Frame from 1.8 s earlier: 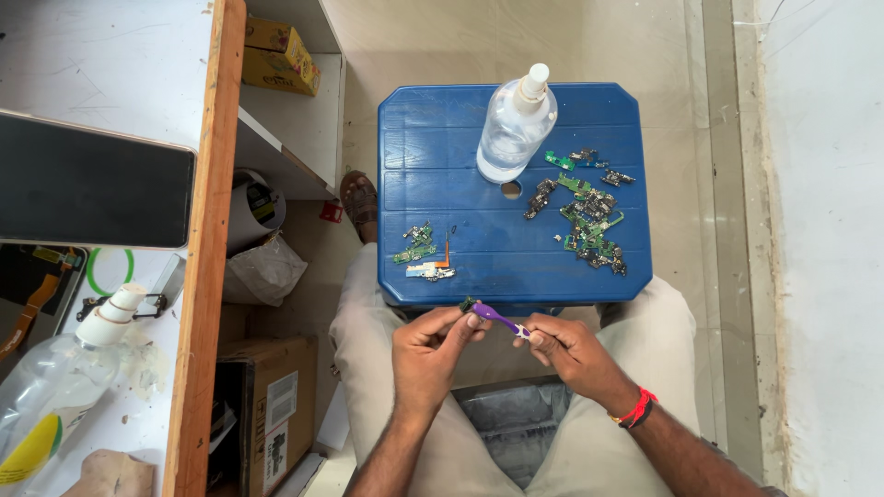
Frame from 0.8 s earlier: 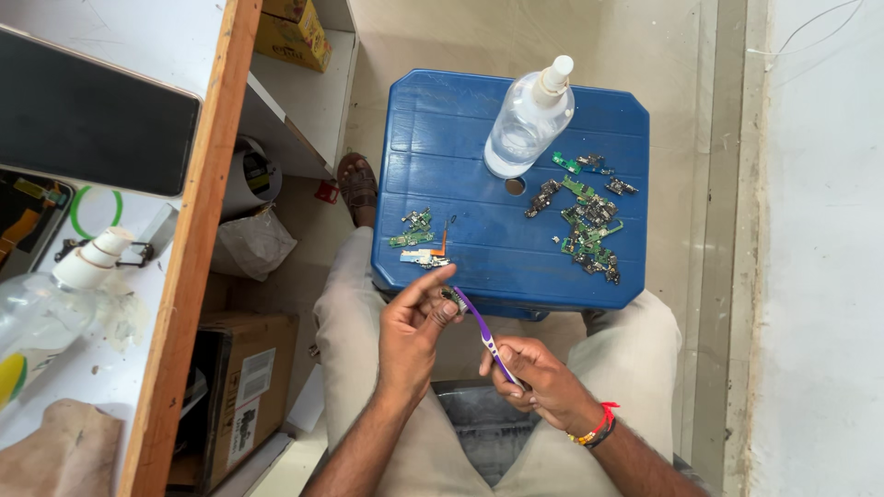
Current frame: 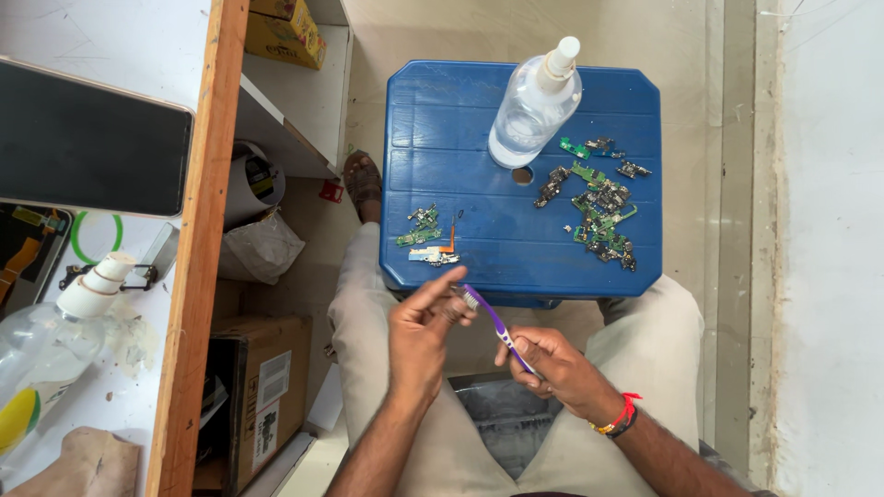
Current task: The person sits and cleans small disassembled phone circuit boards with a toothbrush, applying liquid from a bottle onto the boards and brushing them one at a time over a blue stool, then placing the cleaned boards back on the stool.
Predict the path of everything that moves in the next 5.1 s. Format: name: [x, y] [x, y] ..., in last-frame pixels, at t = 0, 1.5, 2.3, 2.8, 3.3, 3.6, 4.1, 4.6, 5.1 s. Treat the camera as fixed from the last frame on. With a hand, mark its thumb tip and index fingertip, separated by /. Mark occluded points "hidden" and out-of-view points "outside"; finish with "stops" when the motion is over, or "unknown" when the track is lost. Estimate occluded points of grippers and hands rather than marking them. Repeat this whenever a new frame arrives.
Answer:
purple and white toothbrush: [504, 337] [508, 333] [505, 334] [488, 349] [484, 325] [478, 320] [495, 340] [476, 287] [490, 369]
small phone circuit board: [457, 294] [473, 295] [452, 283] [444, 277] [437, 272] [432, 269] [460, 285] hidden hidden
left hand: [466, 302]/[463, 271] [484, 306]/[481, 274] [462, 290]/[464, 277] [440, 272]/[432, 243] [457, 287]/[444, 245] [440, 271]/[438, 259] [469, 288]/[464, 275] [432, 271]/[462, 262] [463, 285]/[467, 264]
right hand: [519, 338]/[502, 363] [522, 334]/[505, 359] [520, 332]/[508, 342] [207, 253]/[184, 150] [235, 221]/[214, 165] [477, 305]/[479, 270] [500, 357]/[511, 301] [136, 308]/[93, 176] [302, 322]/[286, 230]

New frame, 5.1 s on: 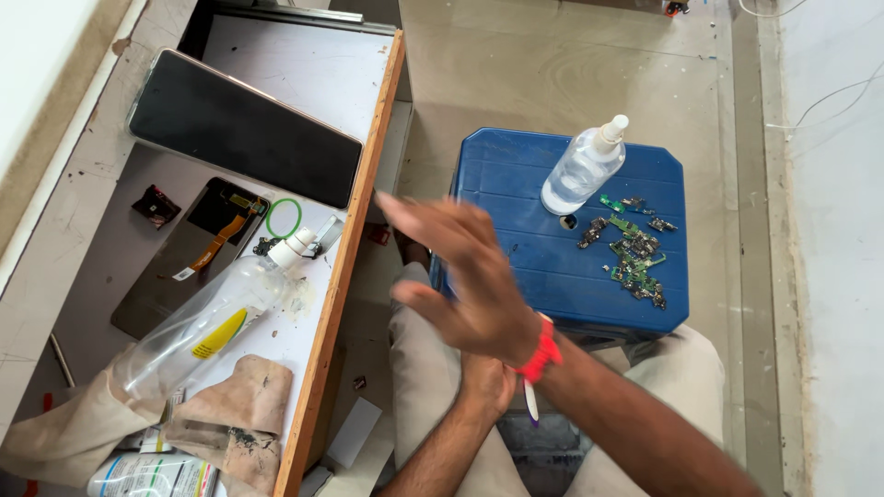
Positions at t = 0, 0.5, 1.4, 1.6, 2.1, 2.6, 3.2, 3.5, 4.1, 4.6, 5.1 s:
purple and white toothbrush: [529, 392] [526, 381] [520, 360] [521, 361] [521, 377] [522, 359] stops
black smartphone: [246, 128] [246, 128] [240, 126] [238, 127] [263, 159] [279, 134] stops
green rubber band: [283, 218] [283, 218] [283, 218] [283, 218] [283, 218] [283, 218] [261, 179] [260, 178] [267, 178] [262, 180] [355, 208]
left hand: [509, 312]/[513, 295] [498, 304]/[505, 294] [509, 305]/[501, 278] [508, 305]/[500, 280] [506, 306]/[508, 292] [508, 299]/[507, 280] [508, 301]/[508, 284] [510, 297]/[510, 285] [510, 302]/[510, 280] [513, 298]/[511, 271] [510, 302]/[511, 288]
right hand: [405, 302]/[409, 227] [465, 352]/[465, 293] [250, 206]/[257, 82] [244, 207]/[256, 84] [272, 200]/[267, 146] [291, 200]/[295, 78] [290, 187]/[251, 88] [289, 188]/[258, 90] [288, 187]/[281, 100] [290, 189]/[275, 101] [389, 205]/[378, 142]

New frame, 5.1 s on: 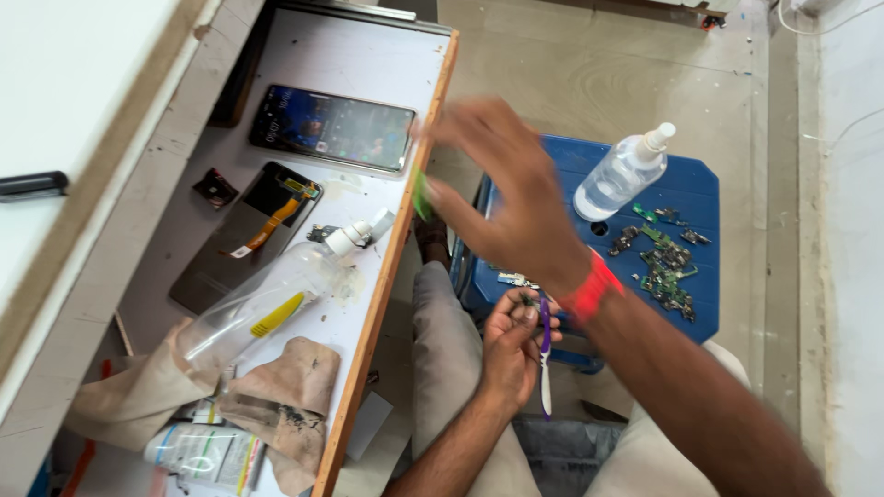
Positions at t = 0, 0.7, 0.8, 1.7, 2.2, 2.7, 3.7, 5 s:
purple and white toothbrush: [544, 356] [521, 351] [517, 346] [455, 356] [437, 349] [479, 330] [481, 296] [537, 345]
small phone circuit board: [530, 301] [495, 300] [490, 294] hidden hidden hidden hidden [525, 288]
green rubber band: [420, 197] hidden hidden hidden hidden hidden [536, 179] [278, 193]
left hand: [536, 305]/[537, 292] [498, 306]/[498, 293] [493, 301]/[491, 289] [429, 325]/[424, 312] [426, 339]/[425, 332] [463, 287]/[461, 276] [472, 231]/[471, 216] [527, 296]/[529, 284]
right hand: [435, 199]/[429, 138] [523, 400]/[504, 402] [536, 367]/[523, 368] [513, 367]/[506, 361] [483, 342]/[478, 338] [454, 374]/[453, 372] [530, 185]/[531, 185] [534, 354]/[518, 352]

